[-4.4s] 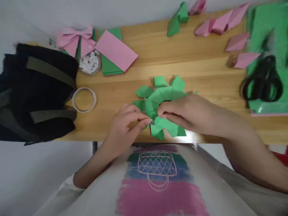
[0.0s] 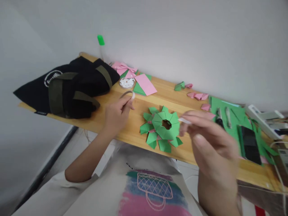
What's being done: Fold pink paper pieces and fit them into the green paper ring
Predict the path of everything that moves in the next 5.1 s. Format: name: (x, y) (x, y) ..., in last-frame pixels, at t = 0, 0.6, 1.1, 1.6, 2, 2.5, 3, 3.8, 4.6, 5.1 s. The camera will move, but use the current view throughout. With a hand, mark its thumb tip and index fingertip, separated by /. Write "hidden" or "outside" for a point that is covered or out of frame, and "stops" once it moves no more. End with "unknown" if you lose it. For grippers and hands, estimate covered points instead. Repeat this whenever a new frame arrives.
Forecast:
roll of white tape: (127, 98) (116, 94) stops
small white tape strip: (185, 121) (173, 118) (176, 126) (180, 125) (175, 130) (174, 130) (179, 133) (178, 127) (169, 127) (163, 127)
left hand: (132, 101)/(134, 106) (170, 116)/(170, 119) (173, 127)/(173, 130) (170, 134)/(175, 135) (172, 132)/(174, 132) (172, 131)/(171, 134) (176, 134)/(174, 138) (125, 110)/(120, 100) (159, 126)/(159, 128) (160, 126)/(159, 129)
right hand: (198, 139)/(191, 124) (177, 127)/(175, 117) (182, 140)/(181, 126) (181, 138)/(181, 124) (181, 140)/(179, 128) (179, 142)/(175, 128) (183, 135)/(183, 134) (182, 128)/(181, 130) (172, 128)/(172, 129) (166, 126)/(165, 129)

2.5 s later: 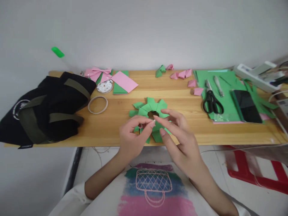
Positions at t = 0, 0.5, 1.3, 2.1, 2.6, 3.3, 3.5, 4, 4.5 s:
small white tape strip: (154, 121) (157, 123) (161, 116) (153, 118) (149, 120) stops
left hand: (153, 122)/(154, 126) (156, 125)/(155, 129) (112, 114)/(104, 107) (145, 120)/(146, 122) (146, 119)/(146, 123) (147, 119)/(146, 124) (147, 119)/(146, 124) (146, 119)/(146, 124) (146, 123)/(146, 123)
right hand: (163, 132)/(151, 119) (162, 124)/(161, 123) (165, 115)/(164, 117) (157, 118)/(157, 119) (151, 118)/(152, 121) (154, 118)/(153, 121) (152, 118)/(151, 121) stops

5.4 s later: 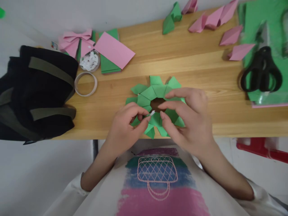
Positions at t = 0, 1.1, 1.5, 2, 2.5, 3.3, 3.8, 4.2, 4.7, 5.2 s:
green paper flower ring: (156, 106) (151, 100) (150, 99) (151, 99) (152, 99) (157, 102) (156, 102) (156, 101) (155, 107) (156, 112)
small white tape strip: (152, 113) (151, 116) (150, 117) (152, 116) (153, 117) (162, 123) (158, 119) (155, 116) (159, 108) hidden
left hand: (147, 117)/(148, 118) (145, 120)/(148, 120) (145, 121)/(148, 120) (149, 121)/(148, 119) (149, 121)/(149, 122) (150, 121)/(149, 124) (150, 122)/(149, 123) (151, 119)/(151, 121) (150, 118)/(148, 117) (151, 118)/(152, 116)
right hand: (163, 113)/(158, 109) (155, 114)/(154, 114) (154, 113)/(154, 117) (154, 110)/(153, 114) (158, 112)/(156, 115) (170, 136)/(160, 129) (164, 126)/(157, 121) (160, 121)/(156, 122) (167, 107)/(164, 111) (86, 57)/(89, 57)

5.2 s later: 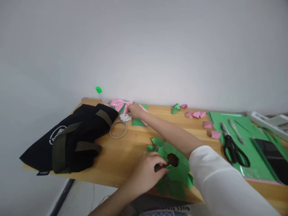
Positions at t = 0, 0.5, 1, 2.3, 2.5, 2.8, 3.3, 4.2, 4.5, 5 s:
green paper flower ring: (171, 165) (172, 164) (174, 162) (172, 157) (175, 155) (175, 156) (175, 156) (177, 161) stops
left hand: (167, 170)/(167, 168) (168, 169)/(168, 169) (166, 166)/(170, 161) (169, 168)/(169, 169) (165, 169)/(168, 168) (167, 170)/(168, 169) (167, 167)/(167, 170) (173, 172)/(171, 169) (172, 175)/(172, 171) (170, 178)/(172, 175)
right hand: (127, 114)/(128, 113) (129, 112)/(127, 112) (164, 135)/(159, 137) (174, 165)/(172, 168) (177, 164)/(175, 166) (177, 166)/(176, 166) (177, 167)/(174, 164) (180, 177)/(178, 175) (180, 176)/(179, 177) (178, 175)/(178, 177)

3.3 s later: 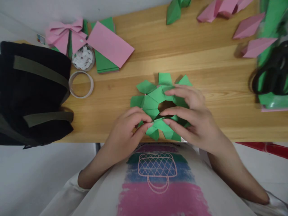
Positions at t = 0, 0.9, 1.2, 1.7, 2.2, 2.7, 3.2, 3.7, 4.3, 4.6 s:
green paper flower ring: (163, 107) (167, 112) (166, 114) (167, 114) stops
left hand: (151, 123)/(151, 125) (159, 127)/(156, 124) (158, 130)/(156, 126) (155, 133)/(158, 129) (155, 133)/(158, 128) (152, 132)/(160, 128) (154, 135)/(160, 125) (158, 135)/(159, 129) (155, 135)/(157, 129) (156, 136)/(162, 128)
right hand: (165, 120)/(162, 117) (168, 131)/(166, 129) (168, 131)/(167, 131) (164, 130)/(166, 130) (163, 129)/(165, 127) (166, 130)/(164, 129) (165, 129)/(166, 131) (164, 129)/(166, 131) (166, 131)/(168, 134) (165, 130)/(163, 132)

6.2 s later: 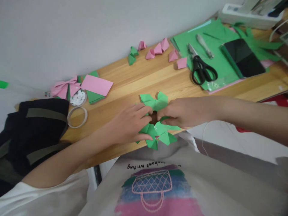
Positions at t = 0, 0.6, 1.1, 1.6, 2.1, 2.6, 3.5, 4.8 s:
green paper flower ring: (156, 119) (154, 118) (154, 118) (154, 117) (154, 117) (154, 117) (154, 118) (139, 114)
left hand: (153, 140)/(149, 125) (155, 137)/(154, 126) (155, 137)/(151, 129) (156, 138)/(152, 129) (151, 142)/(151, 122) (154, 144)/(154, 126) (154, 146)/(155, 129) (142, 126)/(132, 110)
right hand: (165, 121)/(161, 126) (162, 126)/(168, 128) (160, 129)/(167, 131) (163, 126)/(168, 128) (164, 125)/(169, 129) (161, 126)/(168, 128) (160, 131)/(166, 131) (142, 121)/(143, 125)

